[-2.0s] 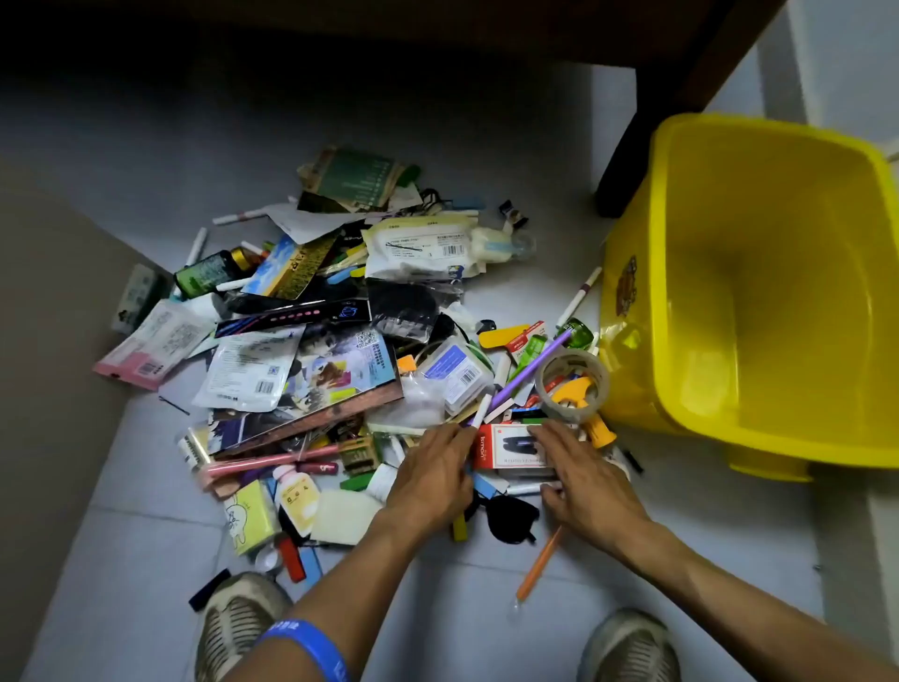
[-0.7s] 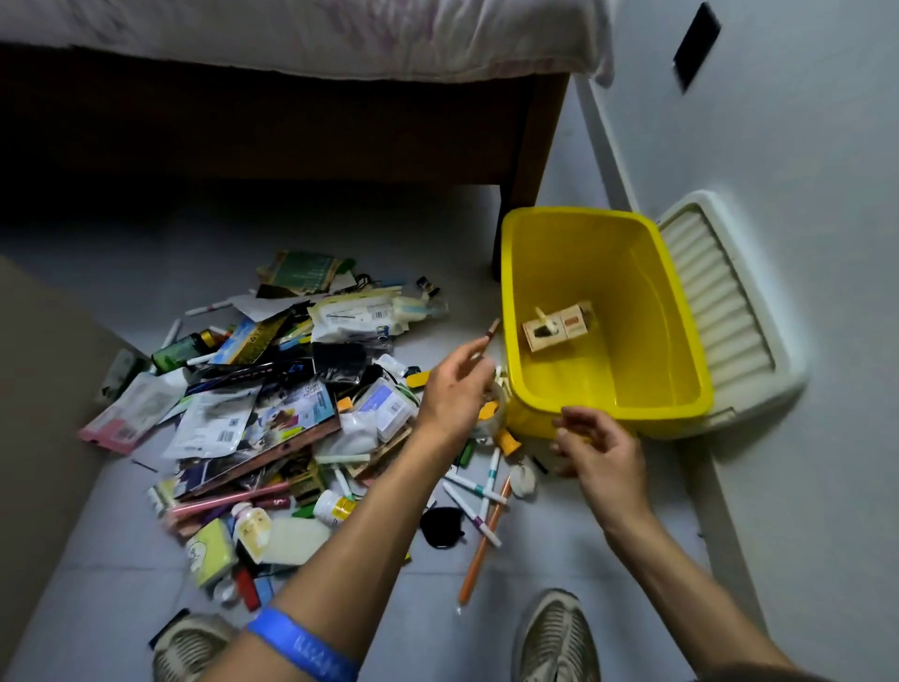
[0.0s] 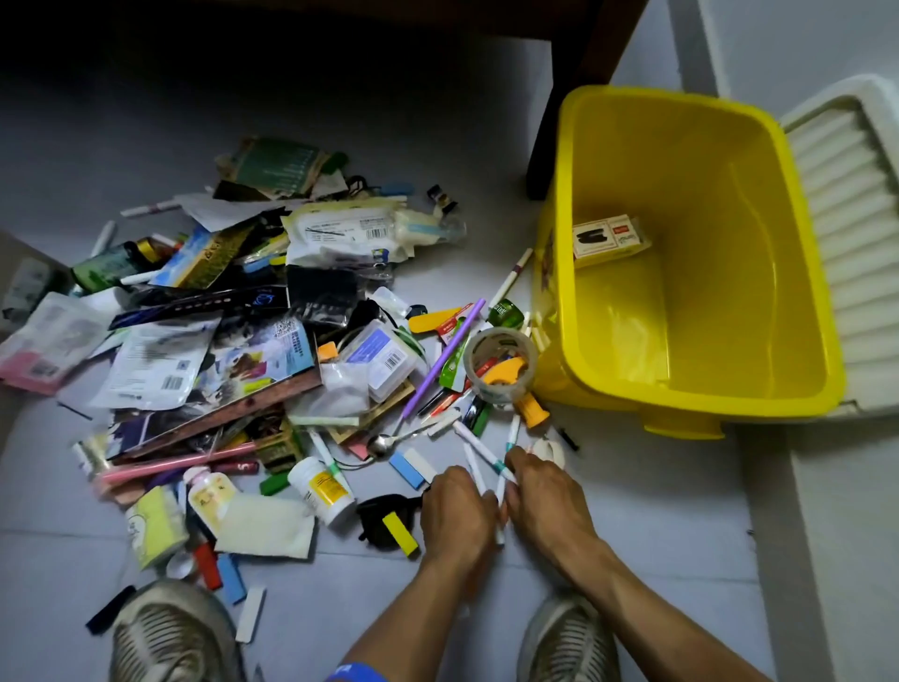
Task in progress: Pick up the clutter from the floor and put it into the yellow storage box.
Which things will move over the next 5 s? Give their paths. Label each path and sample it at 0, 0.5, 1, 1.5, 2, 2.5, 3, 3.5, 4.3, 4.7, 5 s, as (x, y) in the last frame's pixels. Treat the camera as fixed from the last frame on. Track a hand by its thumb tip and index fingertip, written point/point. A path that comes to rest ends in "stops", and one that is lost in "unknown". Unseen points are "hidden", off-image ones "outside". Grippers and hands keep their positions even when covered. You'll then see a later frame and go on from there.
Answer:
black sunglasses: (385, 519) (385, 519) (440, 490) (428, 480) (447, 482) (425, 478) (403, 446) (631, 232) (608, 257) stops
bunch of orange pen and white markers: (492, 471) (509, 511) (501, 499) (493, 466) (452, 447) (467, 438) (496, 422) (675, 279) (676, 289) stops
roll of clear tape: (500, 364) (500, 364) (500, 364) (500, 364) (500, 364) (500, 364) (500, 364) (494, 367) (484, 372) (614, 208) (596, 319)
small round white plastic piece: (548, 453) (548, 453) (548, 453) (548, 453) (548, 453) (548, 453) (548, 453) (548, 453) (541, 469) (727, 315) (631, 332)
left hand: (492, 486)/(477, 493) (475, 469)/(472, 473) (425, 517)/(408, 495) (400, 497)/(396, 496) (420, 486)/(415, 448) (383, 497)/(403, 446) (396, 464)/(388, 438) (673, 173)/(655, 204) (482, 392)/(489, 384) (617, 259)/(631, 233) (509, 327)/(517, 302)
right hand: (509, 475)/(510, 452) (523, 498)/(528, 518) (484, 496)/(507, 504) (486, 480)/(495, 470) (465, 456)/(440, 416) (458, 449)/(458, 447) (474, 404)/(463, 409) (690, 212)/(664, 214) (536, 463)/(530, 441) (709, 317)/(744, 288) (653, 388)/(648, 374)

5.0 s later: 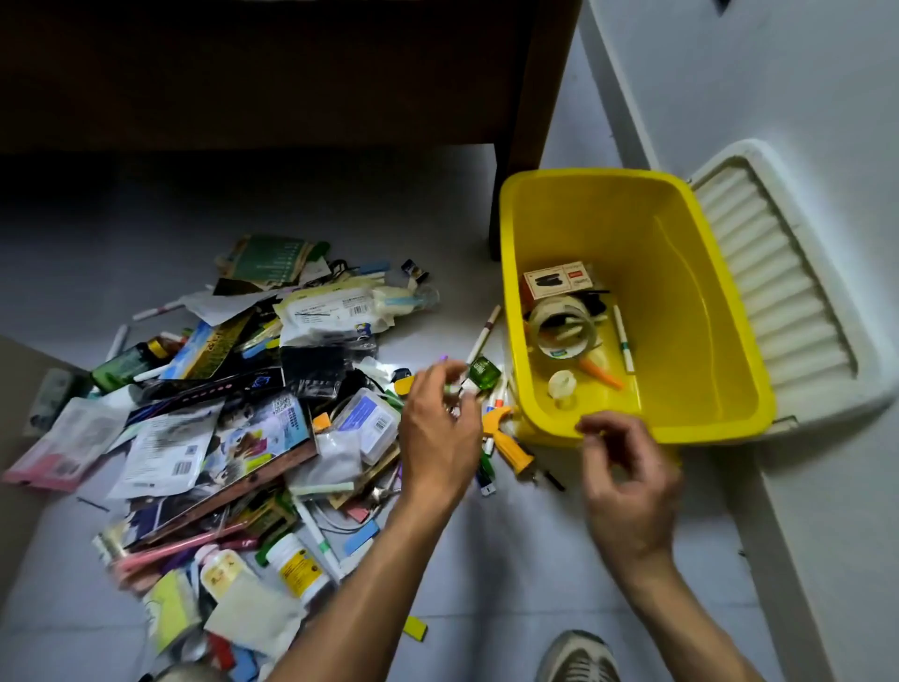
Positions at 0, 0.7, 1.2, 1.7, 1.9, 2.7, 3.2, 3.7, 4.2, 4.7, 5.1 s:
orange toy hammer: (507, 443) (508, 474) (595, 332) (537, 350) (537, 350) (537, 350) (537, 350) hidden hidden hidden hidden
small black and blue tube: (485, 478) (474, 473) (461, 471) (475, 356) (527, 340) stops
black and clear pen: (549, 478) (549, 478) (549, 478) (530, 486) (514, 497) (589, 331) (589, 331) (589, 331) (589, 331) (589, 331) hidden
purple pen bunched with white markers: (421, 412) (421, 412) (421, 412) (421, 412) (425, 406) (437, 385) (442, 427) (403, 422) (432, 453) (427, 451) (515, 335)
red-orange pencil: hidden (454, 420) (454, 420) (454, 420) (454, 420) (454, 420) (454, 420) (454, 420) (454, 420) (464, 433) (542, 288)
small green block: hidden hidden (473, 463) (473, 463) (473, 463) (473, 463) (473, 463) (473, 463) (469, 489) (471, 473) (576, 325)
left hand: (466, 388)/(470, 366) (483, 473)/(464, 459) (469, 485)/(454, 473) (485, 384)/(486, 376) (449, 384)/(453, 371) (428, 412)/(429, 409) (434, 450)/(438, 447) (416, 436)/(424, 453) (424, 462)/(419, 451) (432, 482)/(431, 492) (542, 276)/(558, 306)
right hand: (587, 430)/(580, 418) (505, 491)/(517, 472) (586, 373)/(609, 356) (550, 513)/(555, 492) (518, 508)/(525, 509) (458, 448)/(458, 414) (485, 466)/(484, 441) (426, 480)/(419, 457) (469, 497)/(475, 485) (459, 483)/(444, 471) (580, 301)/(558, 295)

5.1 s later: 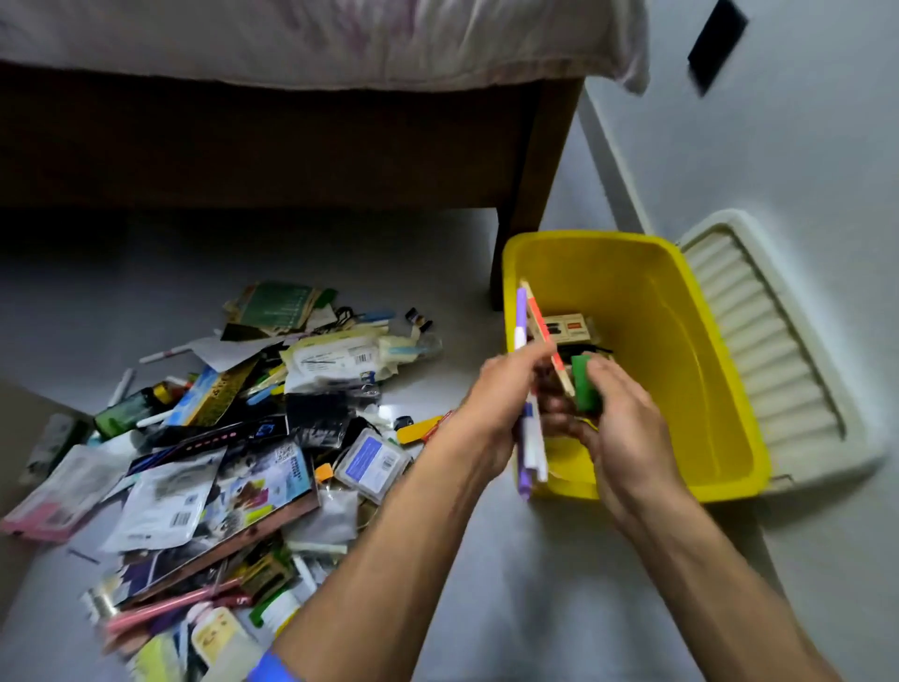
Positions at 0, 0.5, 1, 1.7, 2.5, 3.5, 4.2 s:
purple pen bunched with white markers: (525, 394) hidden hidden hidden hidden (572, 466) (572, 466)
red-orange pencil: (548, 339) (594, 360) (594, 360) (594, 360) (594, 360) (594, 360) hidden
small green block: (584, 382) hidden hidden hidden hidden (586, 426) hidden
small yellow block: outside outside outside (472, 581) (583, 439) (562, 410) hidden
white pill bottle with yellow label: (291, 627) (286, 631) (282, 636) (305, 612) (550, 386) (587, 380) (587, 380)
small blue block: (357, 595) (357, 595) (357, 595) (450, 518) (591, 402) hidden hidden
green dropper bottle: (482, 423) (482, 423) (482, 423) (482, 423) hidden (483, 419) (603, 375)
green sachet: (441, 465) (441, 465) (441, 465) (441, 465) hidden (445, 478) (580, 353)
left hand: (553, 340)/(568, 368) (304, 470)/(335, 473) (281, 627)/(239, 617) (324, 609)/(295, 602) (529, 328)/(546, 348) (421, 489)/(426, 468) (519, 352)/(522, 340)
right hand: (590, 364)/(567, 356) (517, 461)/(497, 453) outside/(376, 674) (359, 628)/(354, 612) (617, 394)/(576, 370) (478, 450)/(459, 400) (564, 405)/(623, 357)

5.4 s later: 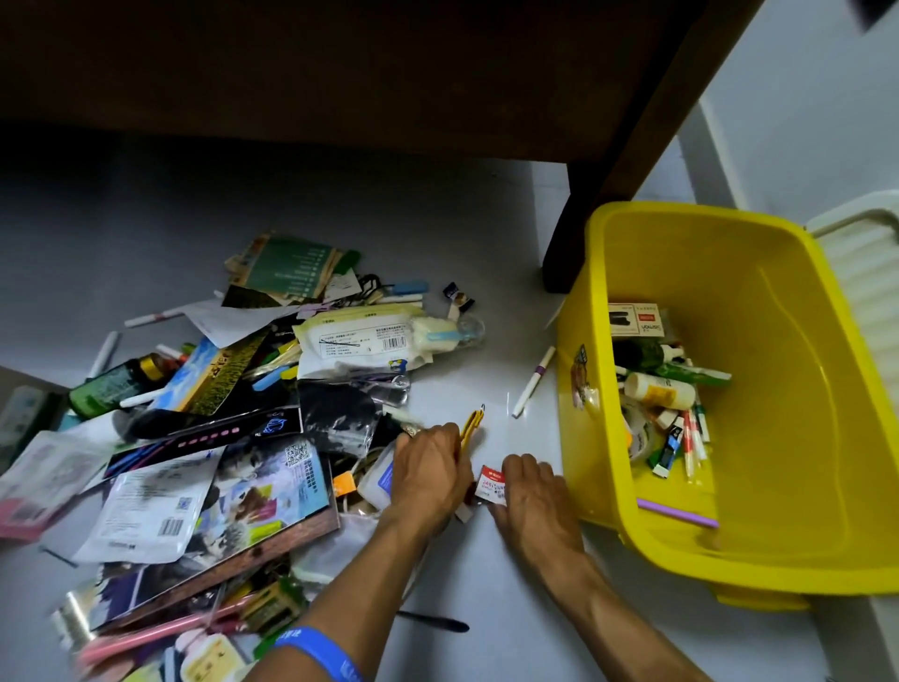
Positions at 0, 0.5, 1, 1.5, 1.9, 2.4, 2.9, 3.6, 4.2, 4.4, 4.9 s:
flat yellow cutter: (471, 426) (426, 435) hidden hidden hidden hidden hidden hidden hidden hidden hidden
small red and white packet: (492, 485) (490, 495) (715, 455) (646, 446) hidden hidden hidden hidden hidden hidden hidden
clear plastic case with blue label: (379, 478) (379, 478) (379, 478) (390, 490) (389, 497) (669, 414) hidden hidden hidden hidden hidden
magazines: (253, 503) (253, 503) (253, 503) (266, 498) (259, 495) (425, 398) (702, 385) (664, 400) stops
packaged black eye masks: (292, 420) (292, 420) (292, 420) (292, 420) (292, 420) (292, 420) (292, 420) (292, 420) (279, 421) (280, 422) (462, 363)
left hand: (465, 446)/(457, 457) (423, 464)/(416, 428) (594, 418)/(600, 395) (296, 566)/(285, 517) (239, 532)/(247, 481) (357, 430)/(363, 416) (683, 318)/(645, 286) (393, 550)/(394, 515) (217, 456)/(212, 384) (188, 453)/(204, 427) (394, 427)/(403, 385)
right hand: (489, 498)/(502, 469) (462, 508)/(489, 514) (706, 468)/(797, 411) (391, 524)/(416, 454) (385, 496)/(398, 489) (654, 430)/(691, 397) (860, 426)/(848, 402) (519, 525)/(504, 491) (346, 460)/(331, 400) (361, 451)/(355, 438) (500, 450)/(489, 436)

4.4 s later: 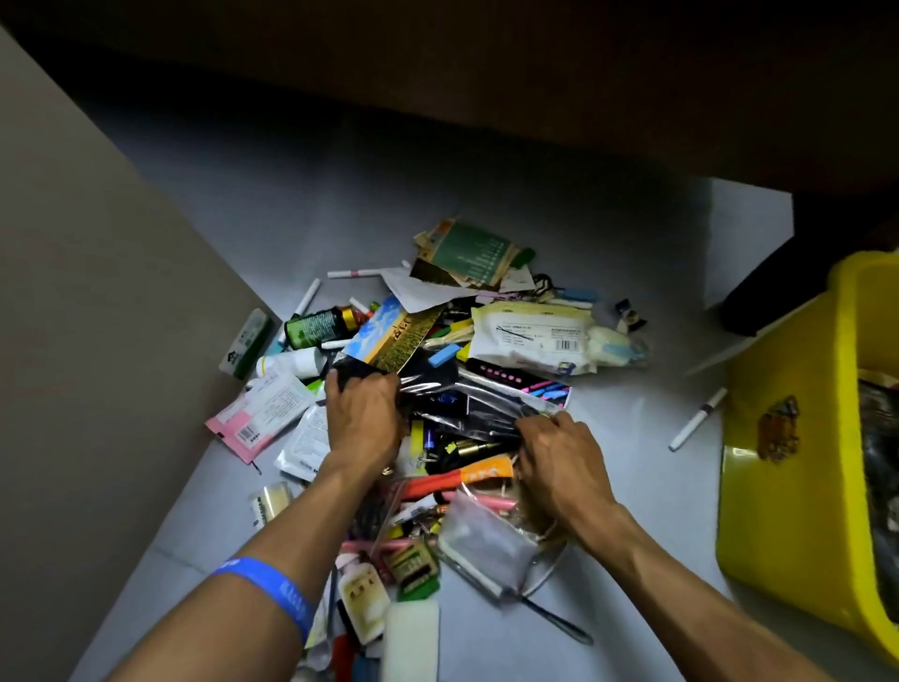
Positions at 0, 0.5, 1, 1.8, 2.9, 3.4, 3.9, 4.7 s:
packaged black eye masks: (452, 394) (667, 377) outside (876, 414) stops
small wooden photo frame: hidden hidden hidden (535, 488) (865, 516) outside outside outside
white cable: (545, 565) (545, 565) (545, 565) (545, 565) outside (771, 314) outside outside
left hand: (384, 400)/(397, 381) (650, 431)/(659, 393) (714, 450)/(744, 441) (466, 488)/(480, 463) (874, 558)/outside (736, 358)/(738, 420) outside outside
right hand: (530, 441)/(523, 427) (761, 485)/(738, 467) outside (536, 525)/(562, 495) outside outside (628, 632)/(608, 563) outside

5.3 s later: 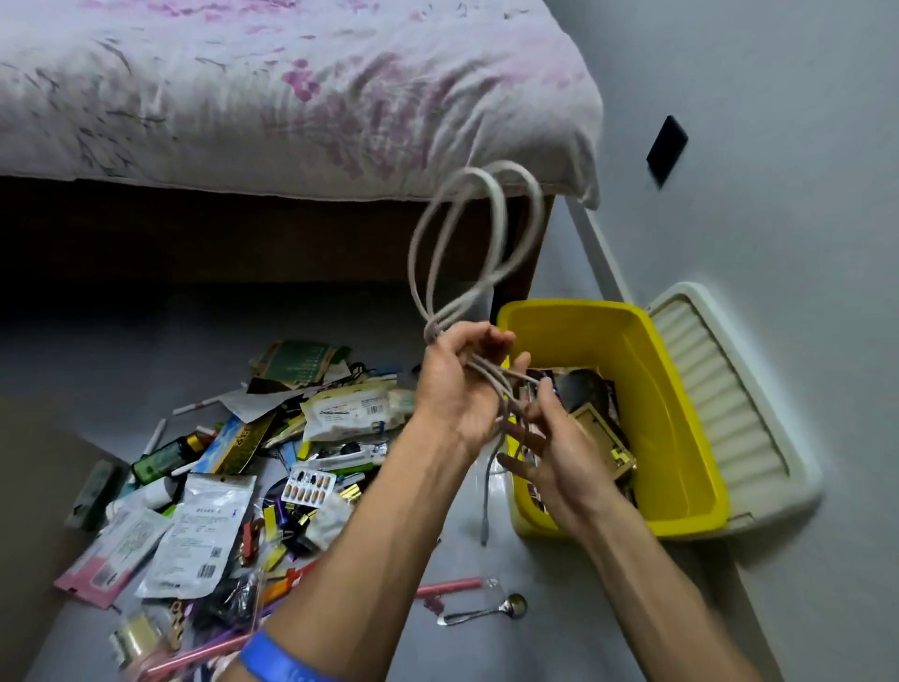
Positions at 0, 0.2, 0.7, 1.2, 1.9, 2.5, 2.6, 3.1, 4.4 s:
white cable: (457, 302) (478, 289) (599, 457) (569, 503) (578, 414) (566, 433) (566, 433) (566, 433) hidden
metal spoon: (485, 612) (485, 612) (485, 612) (485, 612) (485, 612) (466, 617) (460, 606) (427, 576) hidden
pink pen in clear wrapper: (452, 586) (452, 586) (452, 586) (452, 586) (452, 586) (451, 591) (442, 580) (373, 537) hidden
left hand: (490, 328)/(498, 334) (534, 246)/(541, 277) (557, 397)/(552, 397) (555, 420)/(555, 423) (447, 473)/(453, 462) (409, 607)/(412, 598) (413, 599)/(409, 597) (377, 550)/(389, 547) (181, 678)/(163, 661)
right hand: (534, 382)/(507, 415) (555, 380)/(605, 331) (632, 444)/(639, 420) (585, 518)/(595, 516) (580, 464)/(578, 464) (481, 626)/(480, 618) (472, 606)/(477, 604) (430, 578)/(443, 595) (294, 673)/(272, 657)

